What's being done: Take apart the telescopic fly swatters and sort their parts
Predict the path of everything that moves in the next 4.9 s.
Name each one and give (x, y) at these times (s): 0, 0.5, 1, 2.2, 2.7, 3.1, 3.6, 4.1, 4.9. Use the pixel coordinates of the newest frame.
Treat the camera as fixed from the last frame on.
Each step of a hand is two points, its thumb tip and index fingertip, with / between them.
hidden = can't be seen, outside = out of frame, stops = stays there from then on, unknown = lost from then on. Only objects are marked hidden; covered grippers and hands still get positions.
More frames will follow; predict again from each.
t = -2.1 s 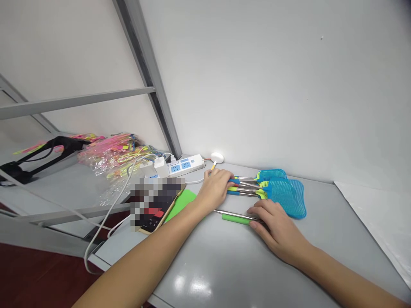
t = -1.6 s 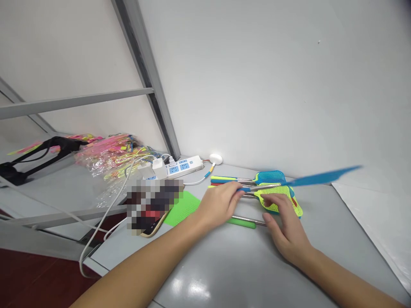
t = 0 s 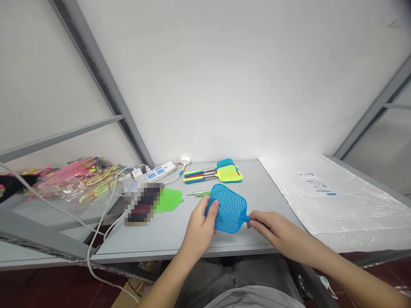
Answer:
blue swatter head: (228, 209) (181, 203) (179, 198) (177, 214) (179, 211) (168, 210) stops
metal telescopic rod: (257, 223) (252, 199) (202, 197) (206, 221) (201, 219) (191, 212) (190, 212) (198, 218) (225, 229)
blue handle grip: (274, 188) (292, 199) hidden (236, 212) (230, 211) (219, 208) (220, 204) (241, 210) (247, 230)
green swatter head: (169, 200) (169, 200) (169, 200) (188, 207) (186, 213) (176, 219) (173, 212) hidden hidden
left hand: (218, 201)/(218, 210) (177, 200)/(180, 208) (170, 204)/(180, 198) (185, 231)/(173, 211) (180, 227)/(178, 209) (173, 224)/(177, 216) (170, 218)/(175, 211) (194, 220)/(198, 219) (218, 234)/(222, 230)
right hand: (251, 220)/(252, 233) (253, 206)/(241, 199) (192, 195)/(184, 198) (200, 219)/(201, 214) (195, 219)/(197, 216) (187, 212)/(190, 212) (191, 209)/(189, 208) (203, 219)/(204, 221) (248, 234)/(246, 233)

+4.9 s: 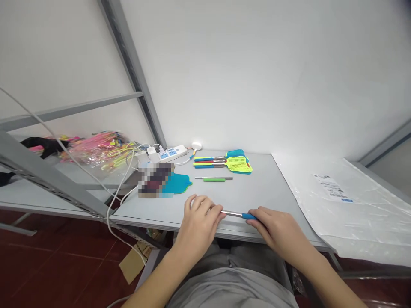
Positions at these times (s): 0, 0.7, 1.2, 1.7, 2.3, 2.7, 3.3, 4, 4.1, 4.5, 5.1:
metal telescopic rod: (229, 213) (264, 189) (224, 179) (222, 167) (227, 171) (228, 170) (216, 157) (209, 168) (208, 168) (211, 168) (217, 168)
blue handle grip: (252, 217) (279, 196) (238, 181) (235, 169) (238, 173) (240, 174) (245, 174) (207, 180) (207, 179) (207, 177) (217, 179)
left hand: (223, 215)/(227, 213) (268, 192)/(259, 187) (236, 188)/(228, 184) (234, 176)/(227, 179) (227, 182)/(229, 185) (235, 179)/(229, 184) (210, 161)/(208, 169) (206, 171)/(207, 175) (206, 171)/(207, 175) (211, 170)/(211, 176) (217, 188)/(220, 175)
right hand: (252, 220)/(249, 220) (268, 186)/(280, 200) (240, 189)/(249, 193) (242, 174)/(247, 179) (239, 182)/(249, 189) (245, 180)/(249, 185) (256, 184)/(247, 179) (218, 184)/(216, 187) (216, 184)/(216, 187) (214, 182)/(213, 184) (228, 160)/(225, 164)

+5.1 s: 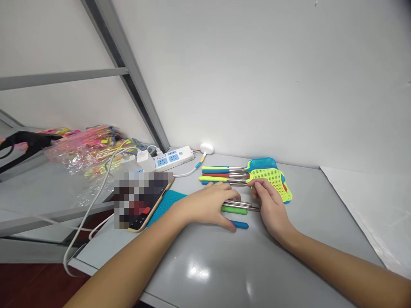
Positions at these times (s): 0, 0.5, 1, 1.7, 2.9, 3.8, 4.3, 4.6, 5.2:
metal telescopic rod: (239, 204) (238, 206) (239, 208) (226, 206) (223, 211) stops
neon yellow swatter head: (270, 183) (270, 183) (270, 183) (270, 183) (275, 182) (332, 104) (217, 263) (192, 307) (181, 266)
metal telescopic rod: (237, 181) (237, 181) (237, 181) (237, 181) (240, 177) (293, 178) (275, 280) (267, 302) (229, 281)
neon yellow handle grip: (213, 179) (213, 179) (213, 179) (213, 179) (224, 175) (279, 230) outside hidden (276, 247)
left hand: (235, 231)/(240, 205) (238, 226)/(241, 209) (242, 229)/(245, 210) (250, 231)/(248, 213) (223, 175)/(223, 177) (280, 212)/(276, 215) (207, 307)/(179, 267) (157, 276)/(169, 284) (159, 239)/(174, 233)
right hand: (257, 183)/(249, 188) (259, 180)/(247, 185) (260, 180)/(249, 185) (259, 183)/(254, 182) (247, 245)/(242, 227) (291, 161)/(271, 167) (277, 307)/outside outside (222, 277)/(200, 255)

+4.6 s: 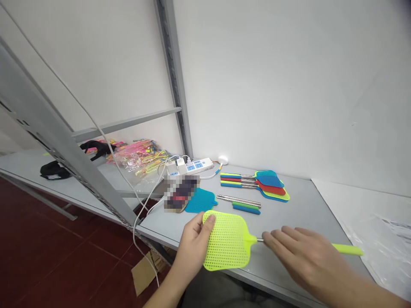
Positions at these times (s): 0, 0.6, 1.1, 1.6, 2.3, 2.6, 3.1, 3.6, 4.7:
neon yellow swatter head: (227, 241) (215, 227) (202, 202) (202, 203) (201, 199) stops
metal telescopic rod: (270, 241) (244, 231) (221, 207) (221, 207) (269, 240) (273, 246) (259, 248) (259, 237) (240, 182)
neon yellow handle grip: (345, 250) (272, 203) (249, 191) (251, 193) (324, 239) (336, 255) (287, 259) (288, 256) (247, 201)
left hand: (212, 216)/(214, 226) (203, 207)/(208, 209) (194, 220)/(201, 215) (204, 219)/(209, 211) (217, 215)/(220, 208) (273, 252)/(272, 256) (250, 247)/(255, 249) (244, 224)/(249, 231) (241, 181)/(249, 194)
right hand: (283, 242)/(269, 239) (244, 225)/(229, 216) (227, 201)/(213, 197) (226, 202)/(214, 199) (268, 237)/(265, 235) (282, 246)/(275, 250) (297, 266)/(294, 269) (294, 261)/(290, 271) (246, 193)/(246, 211)

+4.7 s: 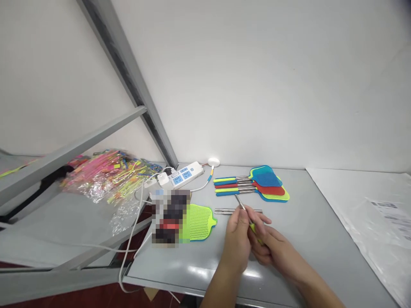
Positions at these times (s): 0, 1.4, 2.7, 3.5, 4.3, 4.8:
metal telescopic rod: (243, 208) (206, 250) (236, 214) (244, 213) stops
neon yellow handle grip: (256, 232) (248, 228) (259, 229) stops
left hand: (244, 209)/(257, 222) (198, 236)/(197, 232) (263, 244)/(256, 221) (262, 241)/(252, 214) (258, 229)/(249, 207) (252, 226)/(247, 203)
right hand: (253, 222)/(255, 243) (251, 229)/(254, 230) (243, 204)/(240, 209) (275, 222)/(268, 212) (272, 241)/(271, 217) (262, 244)/(263, 219)

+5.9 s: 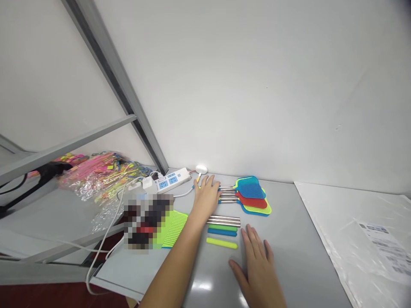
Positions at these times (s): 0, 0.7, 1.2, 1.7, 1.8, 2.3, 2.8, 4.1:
blue swatter head with metal rod: (250, 188) (250, 188) (260, 190) (342, 253) (353, 242) (338, 211) (325, 187) (351, 189)
blue handle grip: (210, 188) (209, 188) (215, 190) (247, 237) (261, 257) (283, 287) (281, 269) (274, 305)
left hand: (220, 191)/(221, 185) (221, 191)/(224, 190) (225, 189)/(229, 188) (264, 242)/(263, 242) (272, 256)/(268, 253) (292, 279)/outside (283, 254)/(283, 282) (269, 290)/outside

